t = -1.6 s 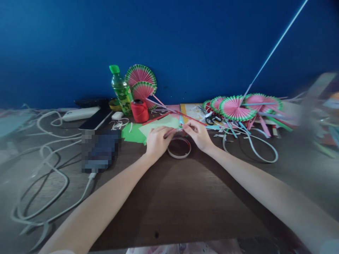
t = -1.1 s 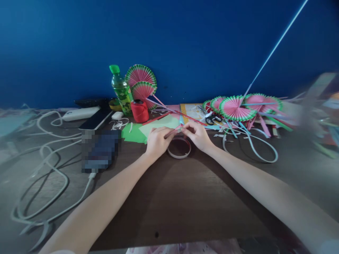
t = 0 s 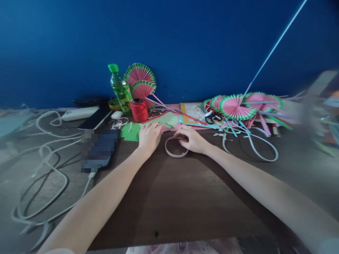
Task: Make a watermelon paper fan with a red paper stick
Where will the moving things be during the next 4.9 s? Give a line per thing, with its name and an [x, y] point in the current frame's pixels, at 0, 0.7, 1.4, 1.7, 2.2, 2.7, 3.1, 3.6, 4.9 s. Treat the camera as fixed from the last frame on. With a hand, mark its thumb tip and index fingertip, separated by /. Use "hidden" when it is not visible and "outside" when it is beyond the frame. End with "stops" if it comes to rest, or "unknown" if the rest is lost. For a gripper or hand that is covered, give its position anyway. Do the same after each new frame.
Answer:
roll of white double-sided tape: [176, 146] [175, 129] [168, 125] [167, 126] [165, 126] [167, 127] [168, 128] [166, 127] [170, 128]
pleated pink and green paper fan piece: [157, 128] [151, 131] stops
left hand: [163, 130]/[165, 127] [180, 137]/[175, 141] [172, 137]/[174, 136] [172, 137]/[174, 137] [172, 135]/[173, 136] [172, 132]/[172, 136] [169, 134]/[173, 132] [167, 131]/[172, 130] [169, 129]/[174, 133]
right hand: [180, 141]/[175, 140] [190, 121]/[188, 120] [178, 136]/[173, 125] [179, 137]/[174, 130] [181, 135]/[171, 125] [180, 133]/[181, 134] [184, 127]/[187, 129] [183, 129]/[187, 131] [196, 116]/[197, 118]

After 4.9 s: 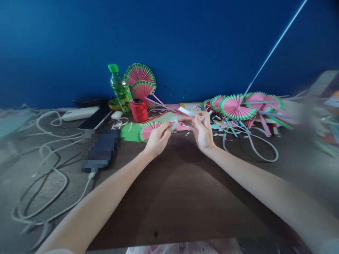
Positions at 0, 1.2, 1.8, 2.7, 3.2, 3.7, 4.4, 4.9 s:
roll of white double-sided tape: [169, 128] [184, 146] stops
pleated pink and green paper fan piece: [151, 131] [160, 127] [161, 131] [171, 116] [168, 119] [169, 125] [168, 130] [168, 130]
short strip of white tape: [186, 111] [176, 118] [175, 126] [177, 107] [179, 104] [172, 107] [163, 136] [167, 133]
left hand: [169, 129]/[173, 133] [157, 132]/[159, 128] [160, 127]/[160, 125] [172, 125]/[167, 119] [173, 128]/[167, 112] [172, 128]/[168, 121] [170, 128]/[164, 125] [172, 130]/[169, 127]
right hand: [196, 116]/[197, 118] [184, 132]/[185, 124] [182, 135]/[179, 126] [178, 128]/[183, 116] [177, 130]/[184, 115] [175, 134]/[179, 117] [172, 138]/[179, 138] [175, 131]/[181, 131]

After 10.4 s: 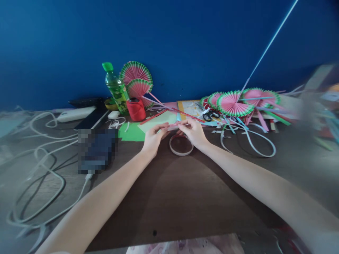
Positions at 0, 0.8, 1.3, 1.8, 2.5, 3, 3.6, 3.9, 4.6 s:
right hand: [177, 125]/[180, 127] [178, 125]/[181, 128] [178, 126]/[181, 130] [176, 125]/[180, 123] [175, 126]/[175, 129] [174, 127]/[170, 129] [173, 130]/[168, 131] [174, 127]/[171, 129] [180, 121]/[177, 123]

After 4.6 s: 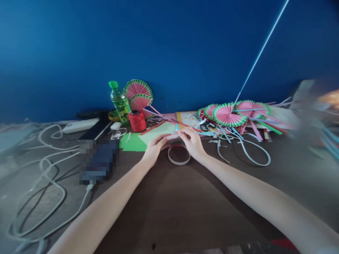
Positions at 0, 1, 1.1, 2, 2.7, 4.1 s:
pleated pink and green paper fan piece: [171, 137] [170, 128] [170, 130] [172, 141] stops
left hand: [168, 138]/[170, 135] [166, 135]/[167, 133] [164, 134]/[165, 132] [170, 142]/[172, 140] [172, 145]/[174, 144] [170, 143]/[171, 141]
right hand: [179, 132]/[176, 134] [176, 145]/[170, 141] [177, 141]/[173, 137] [173, 142]/[171, 140] [174, 144]/[174, 142] [174, 142]/[176, 144]

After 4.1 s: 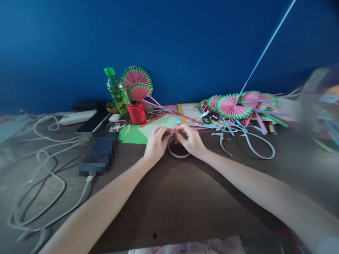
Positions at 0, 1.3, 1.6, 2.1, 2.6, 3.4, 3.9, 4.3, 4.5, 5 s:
right hand: [175, 134]/[177, 136] [174, 135]/[177, 134] [176, 134]/[178, 132] [175, 133]/[177, 132] [175, 134]/[177, 133] [174, 134]/[178, 133] [177, 131]/[180, 129] [176, 133]/[177, 136] stops

